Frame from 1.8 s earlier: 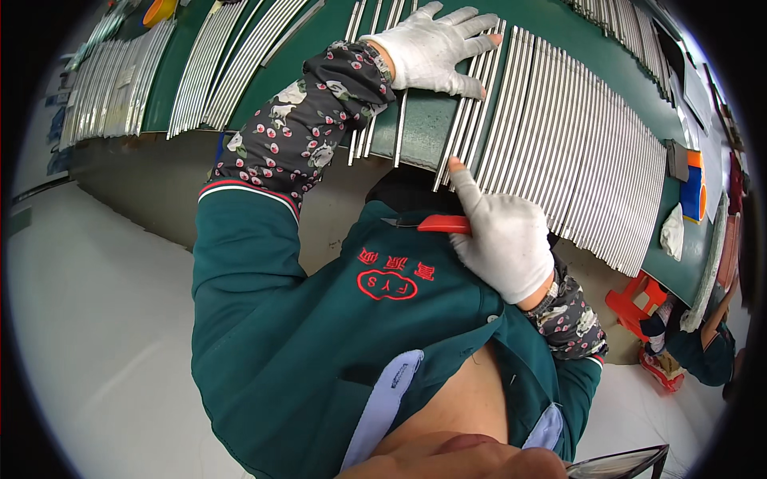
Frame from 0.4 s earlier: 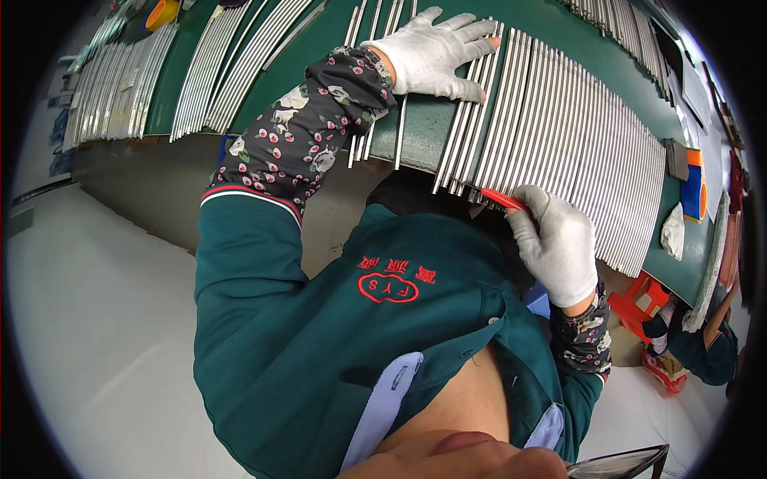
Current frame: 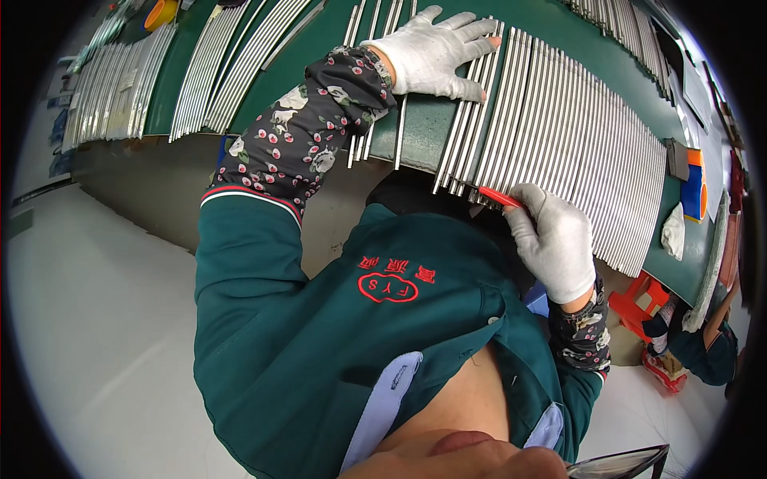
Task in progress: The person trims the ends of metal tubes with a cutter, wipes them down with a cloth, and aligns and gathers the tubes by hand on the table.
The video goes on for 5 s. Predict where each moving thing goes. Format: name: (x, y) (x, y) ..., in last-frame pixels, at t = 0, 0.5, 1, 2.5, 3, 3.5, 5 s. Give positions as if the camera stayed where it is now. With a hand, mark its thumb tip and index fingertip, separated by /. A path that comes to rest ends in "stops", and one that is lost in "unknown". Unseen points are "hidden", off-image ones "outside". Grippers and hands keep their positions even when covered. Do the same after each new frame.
red utility knife: (494, 195) (482, 209) (493, 196) (401, 235) (399, 209) (478, 204) (475, 194)
bunch of silver metal tubes: (471, 110) (471, 111) (476, 111) (455, 108) (457, 107) (452, 107) hidden
right hand: (509, 207)/(518, 198) (499, 219)/(508, 215) (507, 213)/(515, 211) (421, 249)/(394, 224) (423, 228)/(403, 193) (496, 221)/(489, 194) (497, 210)/(491, 185)

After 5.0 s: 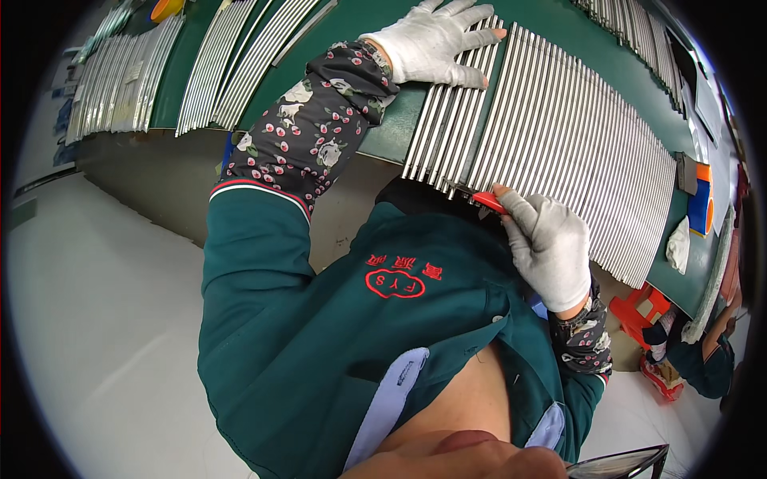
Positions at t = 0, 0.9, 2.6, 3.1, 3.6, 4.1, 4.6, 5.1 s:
red utility knife: (485, 200) (434, 246) (507, 208) (508, 206) (504, 210) (505, 213) (498, 210) (501, 206)
bunch of silver metal tubes: hidden hidden hidden hidden (469, 110) (460, 107) stops
right hand: (507, 216)/(502, 191) (451, 258)/(446, 208) (527, 222)/(534, 209) (528, 224)/(535, 211) (523, 228)/(530, 216) (522, 229)/(531, 216) (515, 226)/(524, 213) (519, 220)/(528, 212)

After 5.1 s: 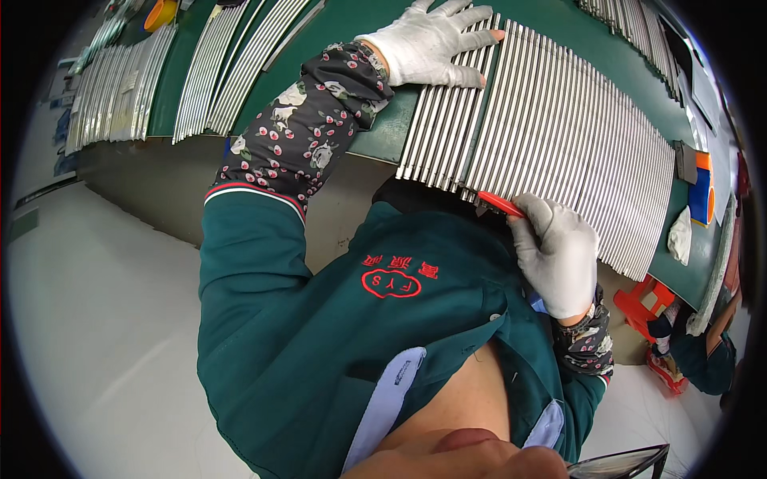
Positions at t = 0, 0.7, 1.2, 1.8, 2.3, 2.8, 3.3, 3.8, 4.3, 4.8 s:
red utility knife: (495, 201) (495, 197) (492, 205) (495, 198) (494, 201) (488, 205) (438, 232) (430, 250) (433, 244) (405, 232)
right hand: (514, 215)/(523, 207) (520, 217)/(523, 206) (510, 221)/(519, 210) (513, 213)/(521, 204) (507, 224)/(513, 213) (508, 223)/(515, 210) (465, 244)/(453, 175) (453, 256)/(455, 234) (454, 248)/(446, 200) (429, 241)/(410, 184)

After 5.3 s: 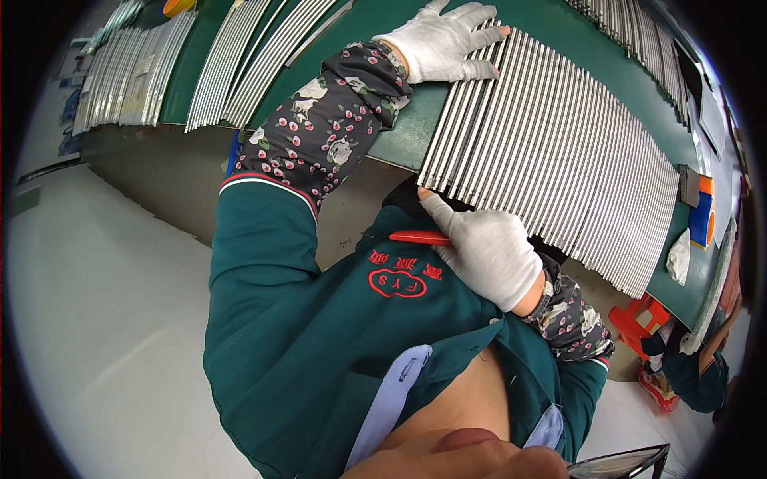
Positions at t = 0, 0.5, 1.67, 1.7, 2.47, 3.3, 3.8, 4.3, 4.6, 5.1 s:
red utility knife: (416, 237) (466, 218) (478, 200) (478, 201) (471, 209) (459, 221) (477, 204) (481, 237) (484, 251) (458, 235)
left hand: (489, 70)/(499, 25) (485, 78)/(497, 28) (481, 93)/(496, 38) (481, 93)/(496, 38) unknown
right hand: (440, 246)/(426, 191) (479, 236)/(485, 207) (500, 216)/(505, 201) (501, 216)/(506, 201) (489, 226)/(499, 211) (482, 234)/(487, 222) (492, 222)/(502, 204) (502, 249)/(507, 235) (495, 269)/(499, 246) (463, 260)/(467, 213)

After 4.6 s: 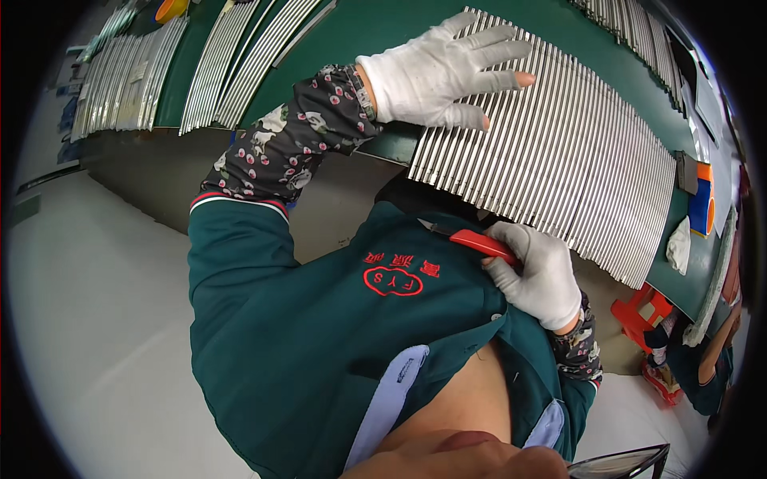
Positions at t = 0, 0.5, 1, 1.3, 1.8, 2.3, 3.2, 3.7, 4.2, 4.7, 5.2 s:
red utility knife: (476, 242) (450, 228) (448, 225) (442, 231) (448, 227) (448, 233) (456, 232) (469, 235) (541, 233) (537, 230) (538, 227)
left hand: (488, 144)/(541, 90) (470, 139)/(506, 91) unknown
right hand: (487, 261)/(491, 237) (455, 252)/(458, 205) (453, 250)/(457, 203) (449, 252)/(452, 205) (454, 250)/(460, 205) (457, 253)/(460, 212) (462, 251)/(466, 210) (474, 255)/(478, 221) (547, 252)/(552, 239) (548, 249)/(552, 234) (547, 246)/(556, 232)

